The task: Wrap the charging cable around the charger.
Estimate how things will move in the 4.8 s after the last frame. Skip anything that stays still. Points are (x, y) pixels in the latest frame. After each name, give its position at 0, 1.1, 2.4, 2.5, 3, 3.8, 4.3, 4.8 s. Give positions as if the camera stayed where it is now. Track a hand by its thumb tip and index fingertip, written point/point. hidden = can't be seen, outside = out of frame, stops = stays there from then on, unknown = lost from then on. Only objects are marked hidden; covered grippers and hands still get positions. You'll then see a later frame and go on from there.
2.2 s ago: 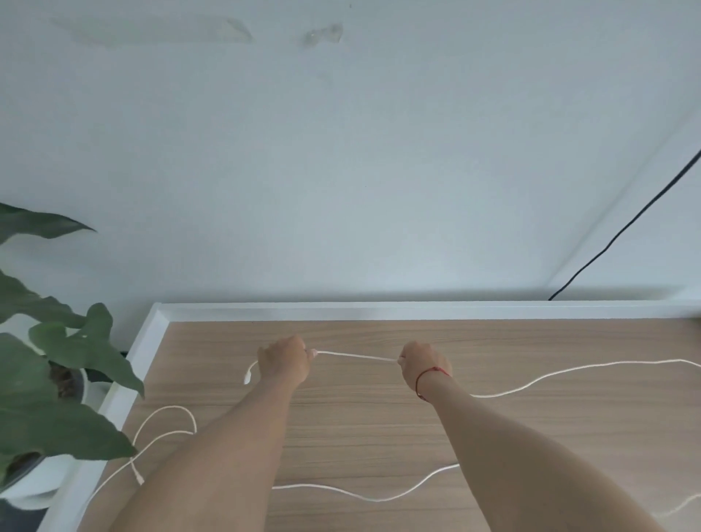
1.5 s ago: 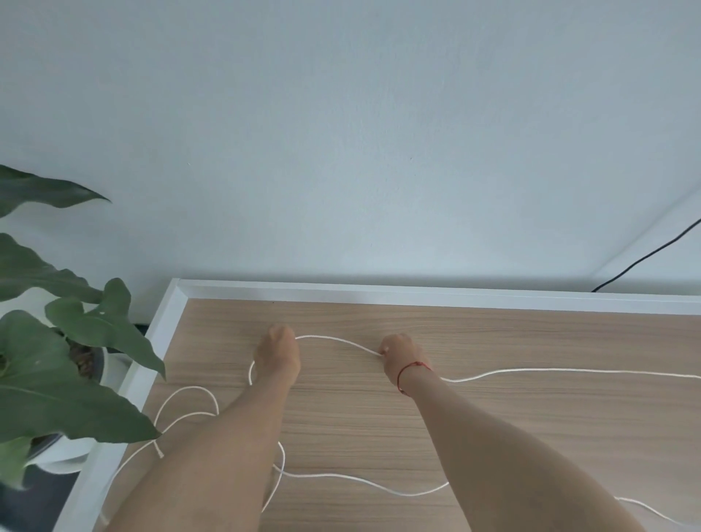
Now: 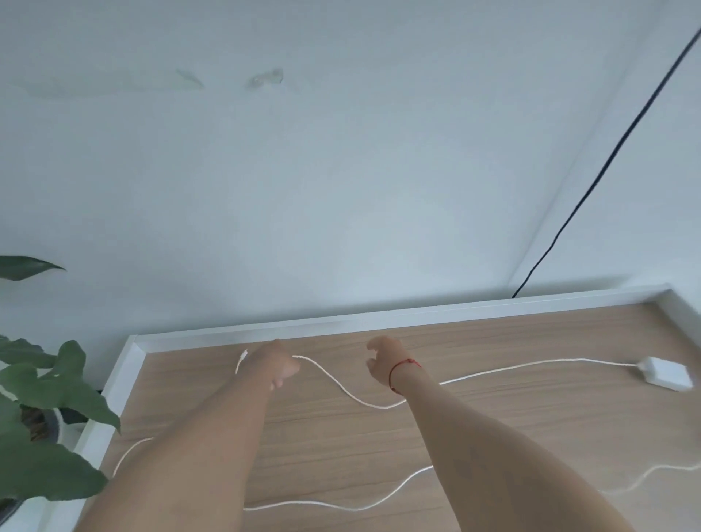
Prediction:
white charger: hidden outside outside outside outside (491, 325) (537, 279) (559, 231)
white charging cable: (378, 407) (520, 442) stops
white charging cable: (345, 508) (345, 508) (559, 454) (572, 451) (534, 436) (466, 367) (468, 339) (427, 318)
left hand: (289, 368)/(284, 374) (601, 339)/(575, 326) outside outside (668, 302)/(618, 293) (488, 288)/(455, 286) (469, 245)/(471, 240) (490, 223)/(489, 194)
right hand: (371, 358)/(368, 345) (662, 355)/(658, 354) outside outside (661, 347)/(645, 355) (489, 238)/(485, 251) (497, 229)/(504, 259) (513, 213)/(510, 228)

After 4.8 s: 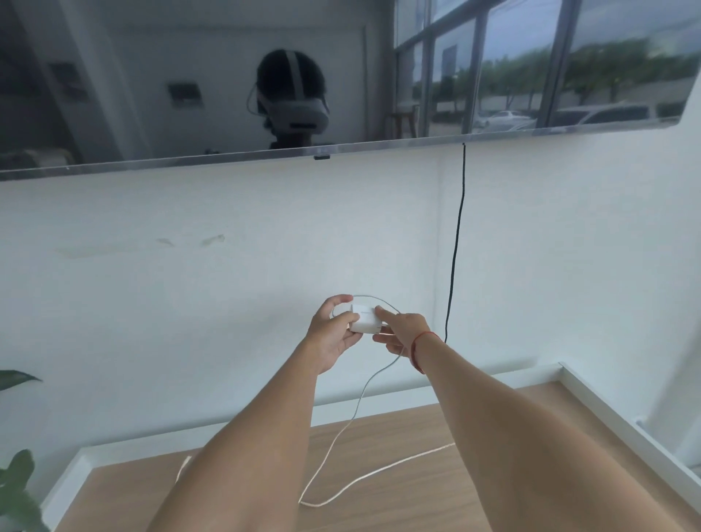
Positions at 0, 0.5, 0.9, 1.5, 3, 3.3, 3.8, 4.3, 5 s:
white charger: (366, 318) (369, 315) (374, 296) (360, 294) (325, 280) (301, 266) (310, 270) (332, 280) (332, 282)
white charging cable: (357, 408) (358, 406) (363, 408) (363, 415) (356, 388) (340, 391) (330, 401) (346, 404) (380, 394)
left hand: (356, 318)/(355, 300) (371, 319)/(373, 316) (372, 305)/(375, 297) (361, 301)/(361, 293) (326, 271)/(328, 279) (306, 255)/(312, 261) (315, 262)/(321, 267) (333, 274)/(335, 276) (334, 273)/(334, 278)
right hand: (374, 311)/(380, 322) (382, 302)/(381, 316) (391, 310)/(382, 321) (363, 333)/(360, 336) (326, 246)/(336, 255) (327, 266)/(323, 273) (317, 288)/(310, 300) (332, 297)/(332, 309) (344, 254)/(340, 271)

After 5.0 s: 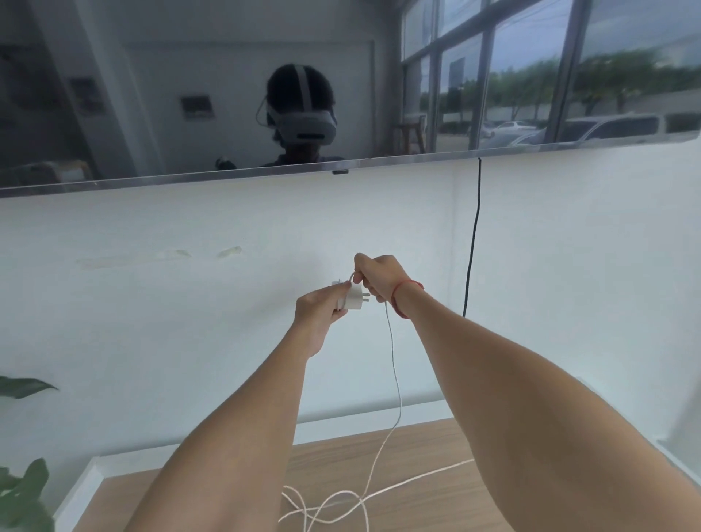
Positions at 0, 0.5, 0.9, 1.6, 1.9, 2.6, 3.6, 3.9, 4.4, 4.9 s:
white charger: (350, 296) (348, 293) (345, 256) (334, 262) (324, 275) (332, 281) (331, 243) (322, 257) (325, 270) (335, 272)
white charging cable: (400, 411) (403, 413) (380, 431) (370, 430) (370, 422) (362, 415) (371, 406) (377, 408) (352, 408) (353, 415)
left hand: (350, 286)/(349, 291) (344, 280)/(346, 286) (336, 246)/(343, 252) (330, 252)/(334, 257) (319, 265)/(320, 269) (336, 267)/(335, 275) (328, 234)/(331, 240) (319, 252)/(323, 259) (325, 262)/(326, 264) (336, 261)/(334, 266)
right hand: (360, 268)/(357, 285) (352, 264)/(352, 273) (353, 268)/(342, 270) (326, 284)/(320, 289) (339, 278)/(337, 296) (337, 249)/(334, 269) (338, 263)/(329, 273) (326, 275)/(323, 298) (335, 242)/(329, 259) (337, 241)/(334, 258)

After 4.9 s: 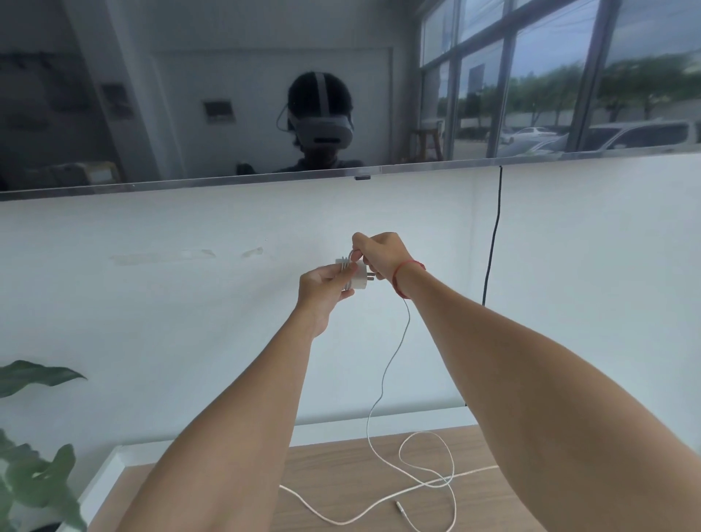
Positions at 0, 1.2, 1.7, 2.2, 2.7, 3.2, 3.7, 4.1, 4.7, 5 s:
white charger: (354, 275) (335, 253) (304, 316) (288, 362) (295, 356) (304, 354) (310, 338) (314, 324) (306, 322) (305, 326)
white charging cable: (369, 417) (362, 422) (341, 463) (355, 463) (351, 445) (354, 451) (374, 445) (338, 452) (377, 429) (345, 454)
left hand: (355, 264)/(353, 269) (334, 243)/(337, 247) (305, 313)/(307, 323) (297, 354)/(295, 361) (291, 338)/(296, 350) (310, 349)/(305, 354) (310, 332)/(311, 337) (316, 317)/(313, 326) (309, 315)/(309, 323) (307, 319)/(304, 326)
right hand: (357, 245)/(354, 262) (340, 276)/(332, 290) (305, 334)/(299, 352) (299, 356)/(297, 377) (298, 318)/(294, 338) (309, 316)/(301, 335) (329, 304)/(331, 318) (323, 340)/(313, 351) (326, 328)/(321, 347) (321, 302)/(317, 319)

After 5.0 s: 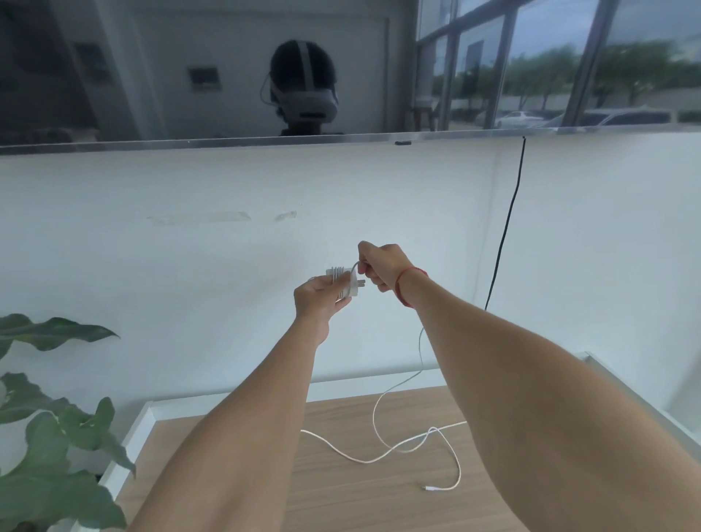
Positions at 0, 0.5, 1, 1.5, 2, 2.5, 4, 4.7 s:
white charger: (345, 282) (348, 285) (349, 285) (348, 268) (348, 248) (332, 265) (342, 231) (323, 245)
white charging cable: (389, 390) (375, 400) (374, 400) (372, 396) (360, 390) (368, 389) (338, 351) (346, 365)
left hand: (349, 275)/(342, 283) (363, 284)/(355, 284) (359, 281)/(354, 286) (347, 257)/(348, 265) (347, 240)/(345, 247) (340, 263)/(337, 270) (335, 222)/(338, 232) (326, 235)/(322, 245)
right hand: (365, 258)/(364, 273) (357, 258)/(354, 273) (359, 259)/(352, 273) (350, 243)/(378, 258) (358, 256)/(348, 285) (341, 274)/(339, 295) (353, 223)/(357, 244) (326, 262)/(330, 279)

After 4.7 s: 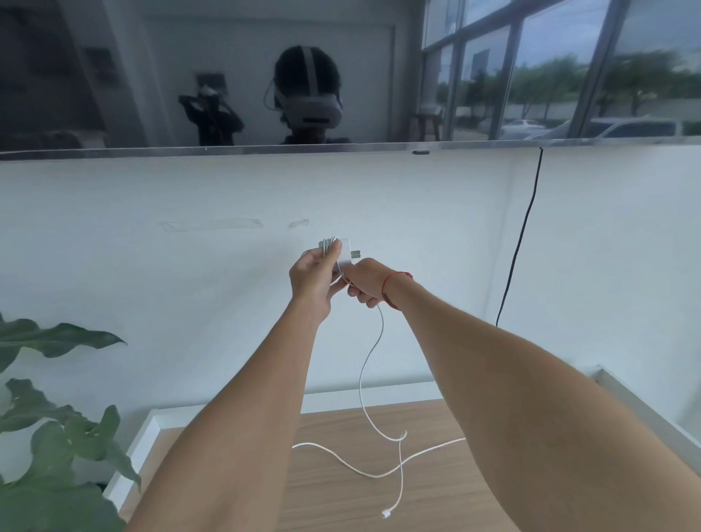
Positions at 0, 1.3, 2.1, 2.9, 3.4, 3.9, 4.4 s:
white charger: (338, 255) (361, 228) (352, 237) (354, 261) (361, 244) (355, 252) (351, 262)
white charging cable: (361, 378) (426, 326) (359, 343) (358, 314) (384, 311) (407, 356) (409, 349)
left hand: (341, 245)/(337, 254) (357, 219)/(356, 228) (358, 228)/(351, 243) (363, 249)/(352, 259) (360, 238)/(361, 244) (359, 246)/(356, 251) (356, 251)/(351, 259)
right hand: (341, 272)/(345, 290) (374, 217)/(374, 240) (354, 261)/(359, 280) (369, 226)/(374, 246) (369, 215)/(377, 234) (373, 277)/(361, 280) (355, 285)/(347, 291)

